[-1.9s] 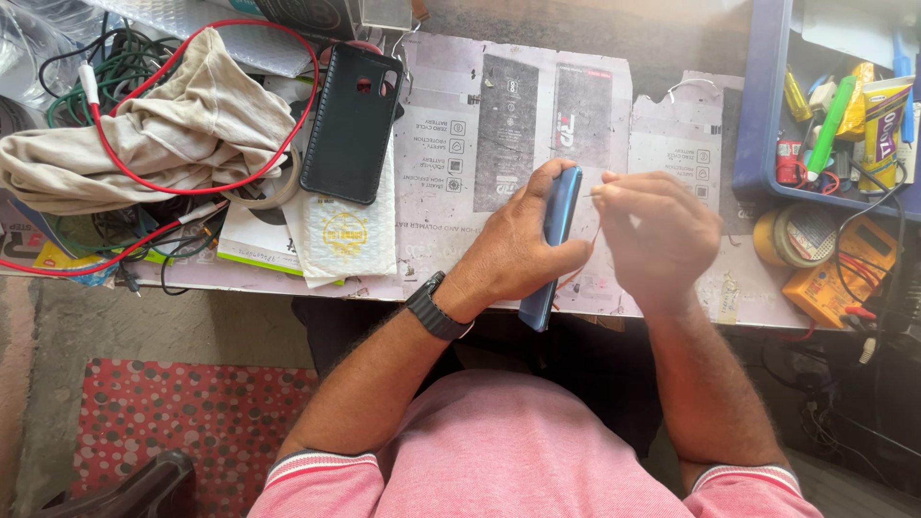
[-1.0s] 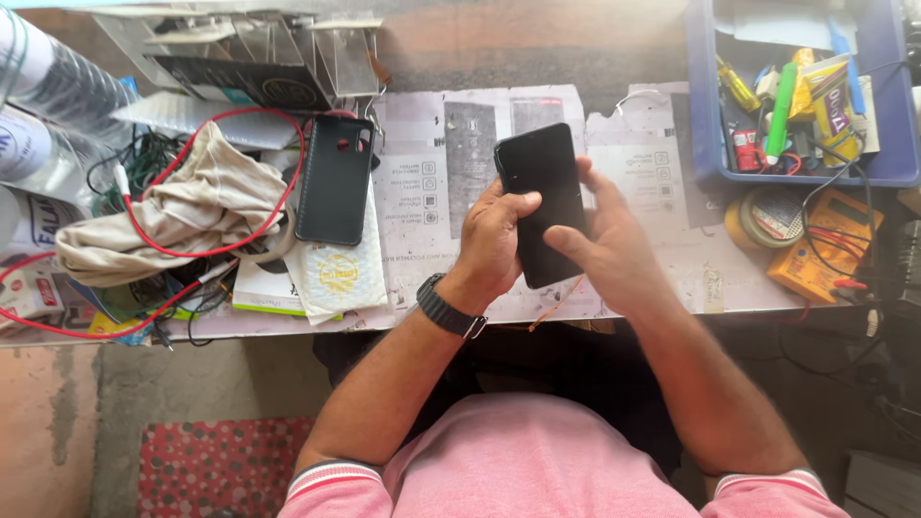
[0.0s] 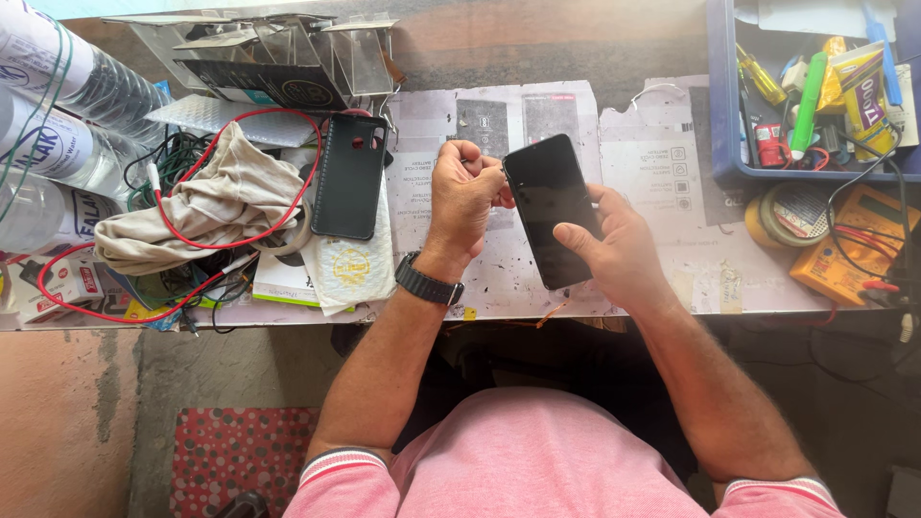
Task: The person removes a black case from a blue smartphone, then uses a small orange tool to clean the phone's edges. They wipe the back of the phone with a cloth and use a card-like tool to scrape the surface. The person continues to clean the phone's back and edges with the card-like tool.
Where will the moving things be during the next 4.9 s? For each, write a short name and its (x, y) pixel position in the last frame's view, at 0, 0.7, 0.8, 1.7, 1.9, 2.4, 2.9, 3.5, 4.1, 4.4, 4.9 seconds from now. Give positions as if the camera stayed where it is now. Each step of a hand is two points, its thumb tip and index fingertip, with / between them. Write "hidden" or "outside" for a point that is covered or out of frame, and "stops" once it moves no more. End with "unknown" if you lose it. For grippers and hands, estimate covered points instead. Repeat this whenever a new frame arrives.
blue smartphone: (554, 211) (577, 200) (585, 197) (547, 194) (533, 166) (576, 195) (592, 201) (603, 218) (601, 219) (601, 218) (599, 228)
small SIM card tray: hidden (474, 183) (468, 155) hidden hidden hidden (441, 162) stops
left hand: (501, 170)/(482, 150) (465, 157)/(472, 164) (448, 154)/(453, 162) (516, 198)/(519, 178) (497, 183)/(492, 166) (532, 195)/(536, 176) (571, 207)/(551, 184) (576, 197)/(577, 150) (578, 198)/(581, 148) (574, 196)/(578, 152) (570, 210)/(579, 154)
right hand: (559, 230)/(566, 190) (580, 214)/(588, 180) (589, 212)/(597, 177) (624, 213)/(607, 198) (623, 250)/(608, 232) (619, 316)/(643, 235) (614, 197)/(565, 166) (628, 203)/(555, 194) (625, 202)/(555, 197) (622, 200)/(555, 195) (623, 207)/(551, 200)

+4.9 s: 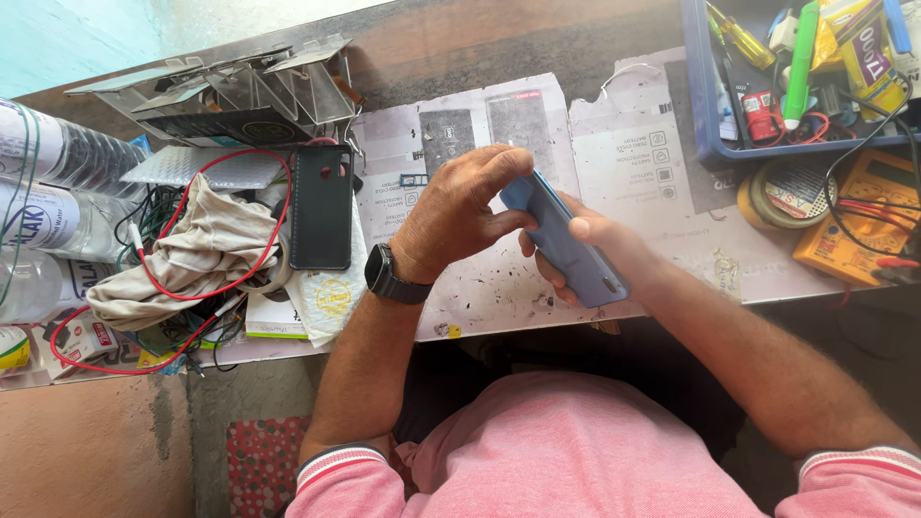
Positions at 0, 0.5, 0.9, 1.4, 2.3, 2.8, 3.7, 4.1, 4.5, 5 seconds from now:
blue smartphone: (564, 239) (561, 242) (560, 243) (558, 245) (547, 227) (508, 245) (516, 233) (518, 224) (511, 232) (507, 237)
left hand: (535, 222)/(529, 168) (534, 222)/(522, 180) (532, 223)/(518, 185) (530, 224)/(515, 187) (535, 222)/(515, 144) (521, 213)/(521, 190) (535, 212)/(535, 177) (539, 203)/(540, 166) (535, 207)/(530, 173) (526, 216)/(526, 183)
right hand: (577, 222)/(519, 210) (571, 228)/(513, 208) (566, 228)/(512, 207) (563, 230)/(512, 206) (557, 225)/(522, 186) (690, 177)/(693, 168) (852, 82)/(826, 63) (834, 56)/(823, 40) outside outside

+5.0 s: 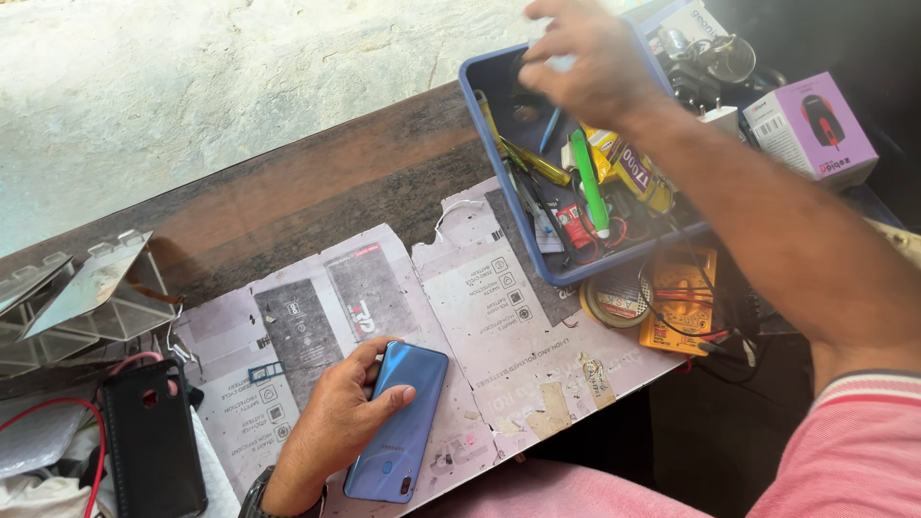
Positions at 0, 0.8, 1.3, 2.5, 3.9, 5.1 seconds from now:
blue smartphone: (397, 422) (407, 398) (389, 397) (390, 415) stops
metal pry blade with black and blue handle: hidden (496, 373) (527, 327) (520, 321) (575, 271) (488, 316)
small round white component: hidden (511, 397) (498, 284) (575, 256) stops
left hand: (411, 394)/(404, 350) (412, 369)/(399, 342) (382, 367)/(375, 333) (395, 378)/(374, 339) (392, 377)/(370, 333) (403, 379)/(383, 343)
right hand: (536, 75)/(533, 69) (508, 369)/(477, 357) (496, 358)/(502, 344) (486, 336)/(488, 318) (543, 276)/(517, 293) (447, 328)/(453, 314)

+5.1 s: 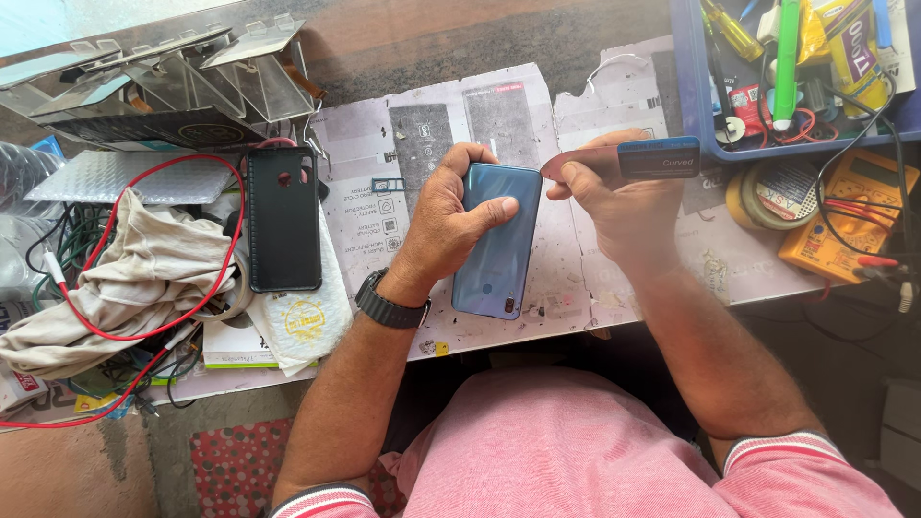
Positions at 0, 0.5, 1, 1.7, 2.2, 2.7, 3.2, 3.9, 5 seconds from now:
blue smartphone: (497, 240) (496, 240) (497, 240) (492, 233) (474, 161) (543, 224) (501, 233) (497, 225) (499, 215)
metal pry blade with black and blue handle: (622, 161) (620, 157) (618, 160) (613, 165) (635, 207) (594, 144) (634, 149) (624, 150) (613, 168)
left hand: (514, 204)/(498, 166) (517, 202)/(499, 166) (516, 197)/(498, 163) (502, 182)/(488, 153) (422, 142)/(407, 148) (527, 233)/(536, 195) (517, 206)/(517, 167) (519, 196)/(513, 155) (518, 189)/(498, 155)
right hand: (571, 166)/(582, 152) (564, 168)/(576, 158) (563, 169)/(577, 159) (555, 176)/(561, 168) (583, 221)/(585, 227) (564, 179)/(569, 177) (592, 176)/(595, 161) (582, 166)/(595, 128) (576, 161)/(589, 140)

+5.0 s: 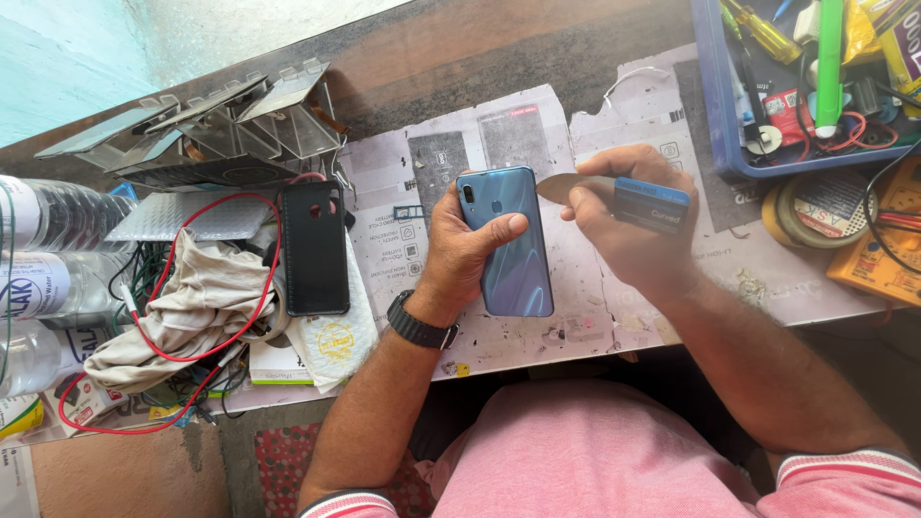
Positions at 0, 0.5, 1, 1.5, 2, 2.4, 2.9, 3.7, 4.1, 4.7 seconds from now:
blue smartphone: (507, 242) (513, 260) (515, 275) stops
metal pry blade with black and blue handle: (614, 197) (649, 186) (616, 207) (599, 233) (608, 217) (606, 213) (608, 209) (602, 210) (601, 212) (599, 236)
left hand: (519, 220)/(504, 184) (535, 225)/(500, 188) (527, 229)/(526, 229) (514, 245)/(515, 252) (514, 246)/(521, 246) (511, 242)/(521, 250) (519, 245)/(527, 246) (525, 238)/(531, 250) (521, 239)/(529, 249) (512, 255)/(464, 226)
right hand: (577, 190)/(589, 170) (589, 204)/(595, 180) (564, 229)/(567, 208) (547, 245)/(551, 226) (550, 235)/(556, 216) (549, 234)/(555, 213) (550, 230)/(555, 210) (550, 232)/(554, 212) (549, 233)/(554, 213) (552, 249)/(555, 231)

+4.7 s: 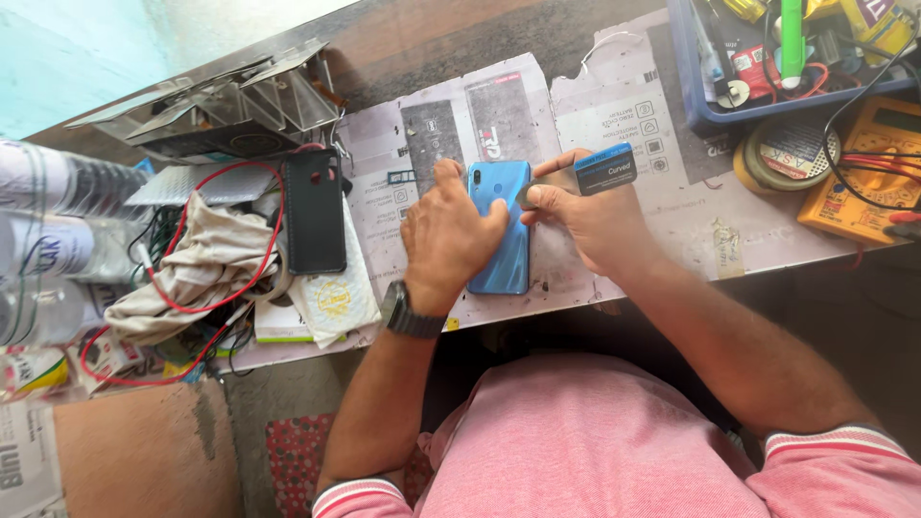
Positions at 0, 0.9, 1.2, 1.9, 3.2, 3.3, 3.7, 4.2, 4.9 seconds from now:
metal pry blade with black and blue handle: (578, 178) (606, 154) (602, 156) (591, 167) (595, 166) (598, 165) (595, 166) (589, 168) (596, 156)
left hand: (499, 203)/(455, 178) (514, 198)/(489, 148) (513, 195)/(488, 147) (516, 196)/(488, 150) (514, 193)/(482, 148) (513, 193)/(482, 148) (514, 193)/(483, 149) stops
right hand: (535, 193)/(538, 177) (555, 164)/(568, 143) (556, 161)/(568, 142) (550, 166)/(569, 151) (555, 160)/(577, 149) (555, 159)/(577, 147) (553, 160)/(574, 148) stops

